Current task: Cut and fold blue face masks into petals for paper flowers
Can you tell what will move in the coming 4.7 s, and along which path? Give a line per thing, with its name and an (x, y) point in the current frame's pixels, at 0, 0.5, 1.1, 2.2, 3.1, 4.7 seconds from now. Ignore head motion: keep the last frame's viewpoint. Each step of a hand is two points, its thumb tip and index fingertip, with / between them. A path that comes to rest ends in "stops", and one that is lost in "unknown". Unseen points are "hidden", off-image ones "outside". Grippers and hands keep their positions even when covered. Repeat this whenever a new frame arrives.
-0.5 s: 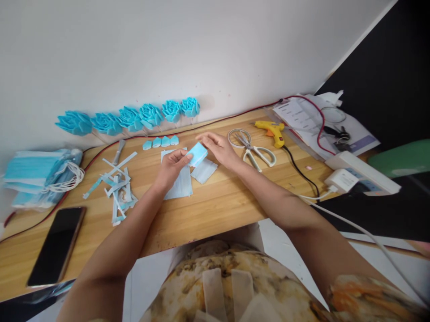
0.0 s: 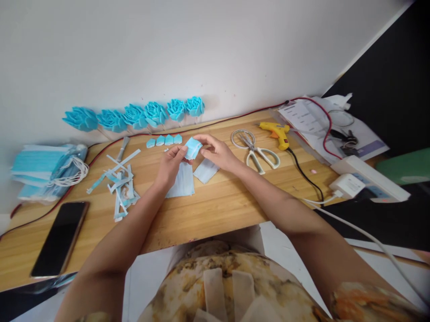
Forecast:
blue mask piece: (193, 148) (192, 149) (192, 147) (201, 153) (203, 149) (193, 149)
left hand: (189, 146)/(189, 157) (187, 146)/(188, 161) (187, 147)/(184, 165) (200, 158)/(197, 158) (198, 155)/(194, 142) (193, 151)/(192, 155)
right hand: (201, 151)/(193, 139) (201, 151)/(191, 138) (198, 146)/(197, 151) (194, 151)/(200, 152) (204, 137)/(209, 143) (201, 148)/(201, 150)

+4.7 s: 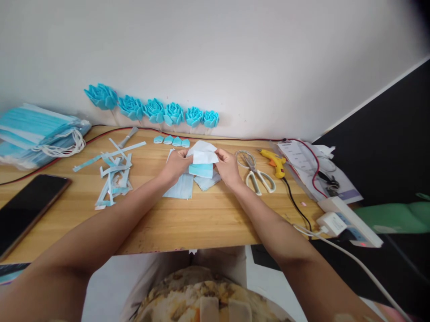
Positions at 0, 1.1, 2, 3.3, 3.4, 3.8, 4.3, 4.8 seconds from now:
blue mask piece: (203, 153) (199, 154) (193, 156) (202, 155) (203, 155) (205, 158) stops
blue mask piece: (201, 170) (216, 165) (223, 154) (223, 154) (223, 154) hidden hidden hidden
left hand: (204, 154)/(199, 159) (200, 147)/(198, 159) (181, 133)/(194, 142) (204, 159)/(199, 165) stops
right hand: (210, 154)/(209, 157) (213, 150)/(210, 161) (209, 158)/(201, 157) (202, 160)/(203, 158) (202, 160)/(204, 159) (208, 155)/(213, 162) stops

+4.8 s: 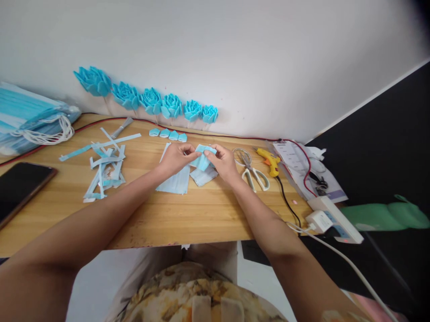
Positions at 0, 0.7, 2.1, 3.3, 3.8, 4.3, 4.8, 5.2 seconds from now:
left hand: (201, 153)/(194, 159) (200, 147)/(193, 151) (199, 147)/(194, 150) (203, 151)/(201, 152) (201, 149)/(195, 155) (202, 150)/(199, 152) (199, 149)/(199, 150) (199, 148)/(199, 148)

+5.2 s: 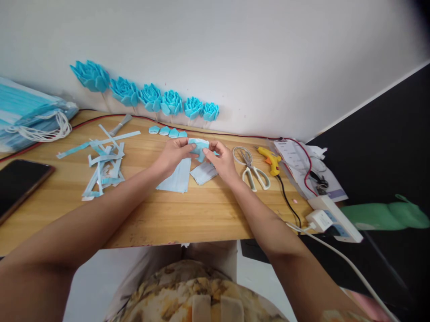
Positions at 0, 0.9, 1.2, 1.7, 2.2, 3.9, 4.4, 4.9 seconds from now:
blue mask piece: (198, 148) (196, 147) (200, 151) (197, 153) (196, 147) (182, 133) (174, 137) (172, 136)
white-handled scissors: (252, 172) (252, 172) (252, 172) (252, 172) (252, 172) (260, 166) (237, 143) (218, 160)
left hand: (200, 146)/(199, 146) (201, 146)/(198, 146) (202, 156)/(199, 158) (200, 159)/(197, 162) (202, 148)/(198, 148) (192, 139)/(186, 134) (183, 141)/(182, 135) (178, 139)/(177, 135)
right hand: (203, 150)/(205, 150) (203, 153)/(205, 155) (198, 155)/(198, 148) (200, 152)/(202, 156) (202, 151)/(203, 149) (251, 171)/(254, 161) (238, 140)/(214, 148) (218, 156)/(198, 168)

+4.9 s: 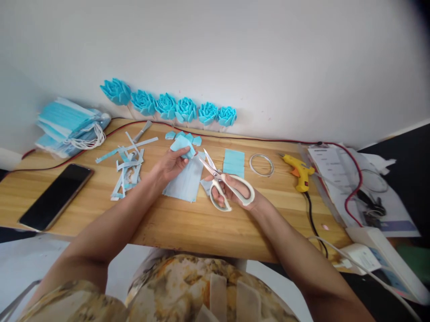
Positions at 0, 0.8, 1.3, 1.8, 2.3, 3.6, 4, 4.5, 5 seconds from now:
blue mask piece: (183, 146) (185, 147) (189, 150) (195, 155) (194, 155) (191, 151) (195, 156) (197, 159) (197, 159)
left hand: (190, 148)/(189, 145) (192, 149)/(191, 145) (198, 152)/(195, 149) (206, 161)/(204, 150) (205, 160)/(204, 148) (197, 149)/(197, 151) (201, 154)/(202, 156) (203, 159)/(202, 162) (204, 158)/(197, 164)

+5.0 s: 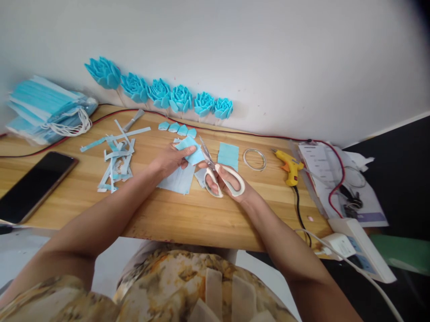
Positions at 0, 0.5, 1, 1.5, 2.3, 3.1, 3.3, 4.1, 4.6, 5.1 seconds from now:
left hand: (200, 148)/(192, 155) (196, 147)/(194, 147) (197, 145)/(197, 144) (195, 142)/(193, 147) (195, 144)/(196, 144) (197, 148)/(197, 150) (199, 150)/(199, 151) (197, 147)/(196, 149) stops
right hand: (219, 166)/(200, 168) (220, 165)/(203, 166) (219, 165)/(204, 165) (220, 164)/(203, 165) (217, 166)/(201, 168) (217, 169)/(204, 169) (217, 169)/(201, 166) (217, 168)/(200, 157) (218, 166)/(200, 164) (218, 167)/(200, 168)

